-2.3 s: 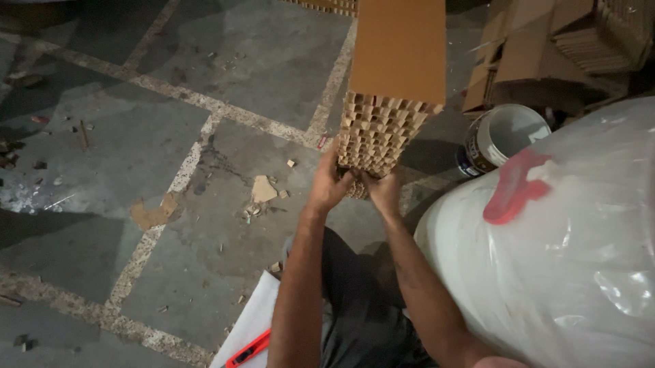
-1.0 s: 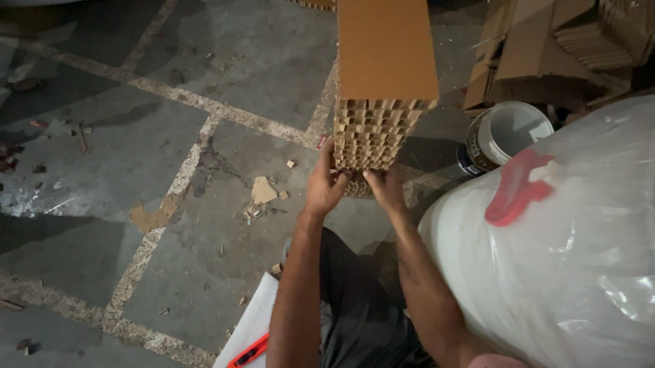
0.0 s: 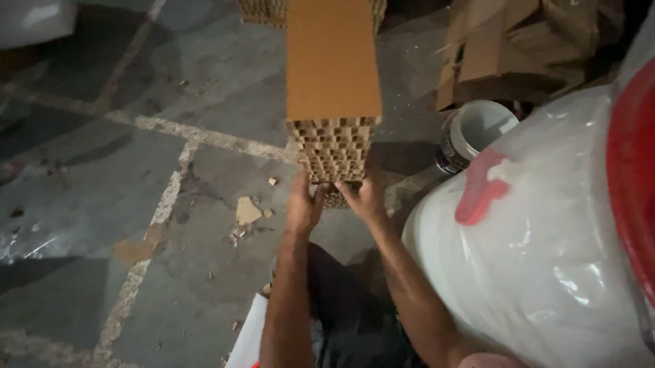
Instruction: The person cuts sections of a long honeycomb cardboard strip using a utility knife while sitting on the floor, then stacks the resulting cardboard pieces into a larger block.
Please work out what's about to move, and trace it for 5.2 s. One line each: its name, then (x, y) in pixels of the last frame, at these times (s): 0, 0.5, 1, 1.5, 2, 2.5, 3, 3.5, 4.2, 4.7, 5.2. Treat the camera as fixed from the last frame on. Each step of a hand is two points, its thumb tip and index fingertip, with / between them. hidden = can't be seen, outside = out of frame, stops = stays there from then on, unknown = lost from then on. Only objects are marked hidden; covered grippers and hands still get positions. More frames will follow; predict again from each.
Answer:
tall stack of honeycomb cardboard pieces: (334, 114) (347, 115) (349, 115) (357, 109) (381, 90) (374, 77) (366, 87) (402, 91) (409, 96) (354, 174) hidden
left hand: (324, 185)/(314, 169) (327, 184)/(316, 161) (331, 189)/(318, 163) (329, 189)/(310, 162) (321, 190)/(298, 159) (417, 125)/(392, 57) (397, 130)/(382, 77) (435, 158)/(426, 96) (416, 164)/(403, 90) (218, 355)/(192, 345) outside
right hand: (337, 179)/(349, 158) (338, 182)/(349, 163) (345, 180)/(354, 162) (346, 182)/(350, 170) (352, 187)/(373, 172) (336, 204)/(353, 189) (340, 205)/(351, 196) (356, 215)/(373, 204) (359, 228)/(366, 222) (324, 239)/(327, 228) outside/(206, 366)

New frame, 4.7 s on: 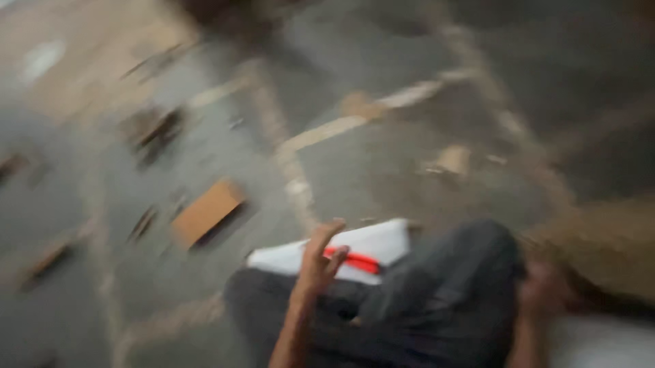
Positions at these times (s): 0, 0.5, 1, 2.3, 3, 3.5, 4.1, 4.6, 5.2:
orange utility knife: (350, 260) (336, 262) (332, 254) (308, 213) (285, 227) (289, 227) (317, 216) (343, 205) (322, 211)
long honeycomb cardboard strip: hidden outside outside outside hidden hidden outside (83, 364) (87, 344)
small rectangular cardboard piece: (208, 213) (208, 213) (208, 213) (269, 212) (270, 236) stops
left hand: (350, 251)/(343, 228) outside outside (267, 238)/(238, 221) outside outside (95, 282)/(26, 302) (237, 230)/(216, 230) (236, 224)/(217, 224)
right hand: (496, 266)/(502, 260) (311, 260)/(313, 242) (327, 259)/(324, 237) (304, 218)/(312, 201) (294, 235)/(296, 220) (291, 236)/(291, 222) (312, 224)/(317, 206) (336, 213)/(345, 199) (323, 223)/(321, 204)

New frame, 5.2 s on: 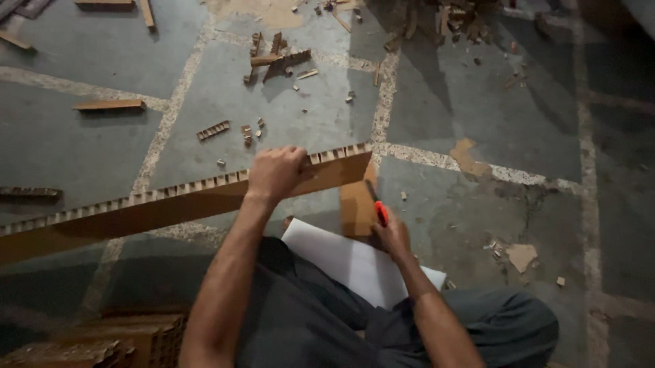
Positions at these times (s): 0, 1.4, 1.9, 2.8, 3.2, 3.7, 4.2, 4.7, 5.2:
orange utility knife: (381, 212) (398, 209) (368, 191) (359, 219) (392, 207) (429, 204) (321, 97) (440, 227) (409, 221)
long honeycomb cardboard strip: (184, 204) (196, 208) (192, 212) (187, 214) (182, 226) (121, 212) (115, 224) (127, 226) (169, 213)
thin cardboard offcut: hidden hidden hidden (374, 177) (421, 191) (443, 200) outside (138, 19) (138, 19)
left hand: (316, 176)/(300, 165) (336, 175)/(329, 161) (335, 178)/(327, 163) (335, 176)/(327, 161) (326, 181)/(322, 169) (333, 174)/(331, 160) (336, 170)/(331, 164) (289, 180)/(284, 173) (326, 183)/(322, 168)
right hand: (375, 222)/(382, 204) (395, 232)/(409, 205) (369, 219)/(373, 189) (364, 241)/(360, 216) (387, 226)/(395, 211) (421, 203)/(445, 192) (309, 122)/(310, 106) (422, 237)/(427, 234) (402, 245)/(416, 221)

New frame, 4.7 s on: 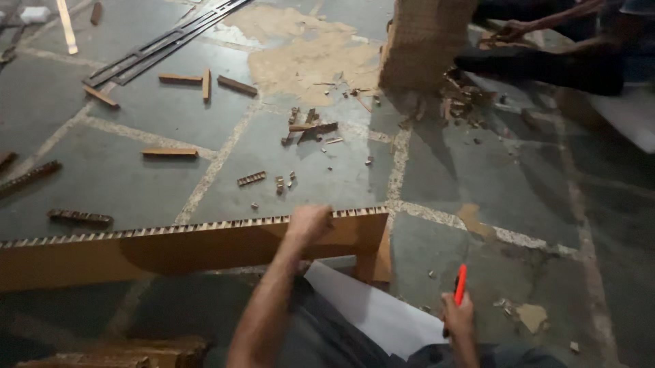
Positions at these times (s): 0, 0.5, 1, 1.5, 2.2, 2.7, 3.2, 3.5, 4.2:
orange utility knife: (461, 282) (433, 272) (406, 249) (398, 241) (385, 270) (386, 284) (405, 285) (423, 276) (405, 238)
long honeycomb cardboard strip: (189, 250) (232, 241) (242, 247) (258, 244) (244, 249) (210, 254) (211, 266) (231, 258) (253, 245)
small rectangular cardboard piece: hidden hidden hidden hidden hidden (413, 242) (494, 256) stops
left hand: (332, 226)/(328, 219) (365, 229)/(363, 217) (369, 231)/(363, 219) (373, 230)/(369, 219) (361, 232)/(361, 218) (365, 230)/(362, 219) (326, 238)/(321, 228) (357, 230)/(351, 224) (374, 226)/(371, 213)
right hand: (445, 291)/(448, 288) (428, 295)/(440, 274) (405, 274)/(412, 247) (398, 269)/(401, 240) (388, 303)/(386, 276) (385, 289)/(383, 277) (406, 293)/(403, 278) (416, 291)/(427, 268) (404, 265)/(410, 238)

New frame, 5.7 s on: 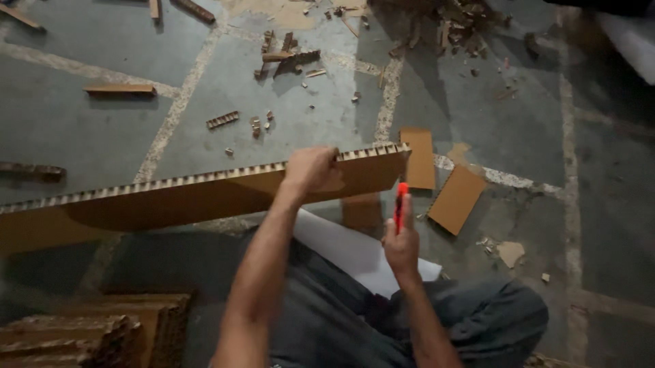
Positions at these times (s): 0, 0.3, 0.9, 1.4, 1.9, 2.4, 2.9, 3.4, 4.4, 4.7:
orange utility knife: (401, 199) (386, 185) (378, 181) (374, 214) (397, 204) (406, 198) (377, 179) (364, 195) (393, 187) (374, 172)
long honeycomb cardboard strip: (200, 199) (221, 194) (223, 191) (180, 197) (170, 191) (208, 195) (218, 190) (209, 175) (203, 184) (213, 181)
small rectangular cardboard piece: hidden (399, 165) (395, 162) (386, 157) (403, 143) stops
small rectangular cardboard piece: hidden hidden hidden hidden hidden hidden (395, 171) (388, 158) (458, 128) (458, 128)
left hand: (337, 174)/(332, 163) (349, 167)/(342, 156) (348, 164)/(343, 154) (344, 166)/(337, 152) (305, 166)/(298, 156) (351, 170)/(345, 156) (351, 167)/(350, 154) (342, 151)/(341, 139) (332, 161)/(329, 152) (344, 155)/(338, 146)
right hand: (391, 219)/(409, 192) (383, 212)/(391, 183) (375, 209)/(382, 181) (378, 232)/(381, 206) (395, 218)/(403, 197) (399, 219)/(414, 196) (377, 208)/(382, 179) (362, 207)/(364, 180) (384, 206)/(401, 177) (371, 201)/(380, 171)

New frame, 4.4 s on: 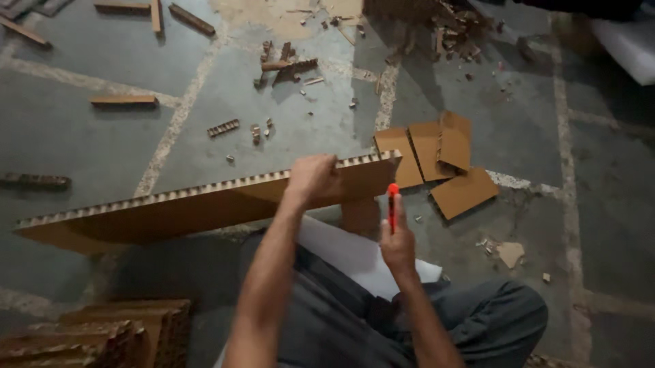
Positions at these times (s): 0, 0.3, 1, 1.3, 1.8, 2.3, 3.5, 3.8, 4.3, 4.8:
orange utility knife: (393, 201) (374, 188) (372, 170) (362, 202) (412, 211) (387, 224) (360, 187) (358, 218) (387, 220) (401, 215)
long honeycomb cardboard strip: (210, 206) (219, 203) (223, 193) (216, 193) (191, 218) (235, 206) (235, 189) (231, 193) (203, 211) (251, 200)
small rectangular cardboard piece: hidden (387, 170) (389, 166) (381, 162) (404, 122) (420, 88) stops
small rectangular cardboard piece: hidden hidden hidden hidden hidden hidden (377, 161) (372, 160) (446, 127) (457, 130)
left hand: (333, 178)/(329, 170) (344, 172)/(338, 163) (344, 166)/(340, 155) (340, 160)/(334, 151) (315, 176)/(313, 167) (328, 176)/(326, 167) (332, 162)/(327, 154) (328, 161)/(323, 155) (299, 177)/(293, 168) (327, 175)/(327, 166)
right hand: (385, 219)/(400, 191) (372, 215)/(380, 186) (371, 198)/(376, 169) (367, 218)/(362, 191) (404, 230)/(418, 207) (385, 238)/(388, 218) (363, 213)/(361, 186) (360, 226)/(357, 236) (385, 237)/(391, 210) (391, 228)/(409, 208)

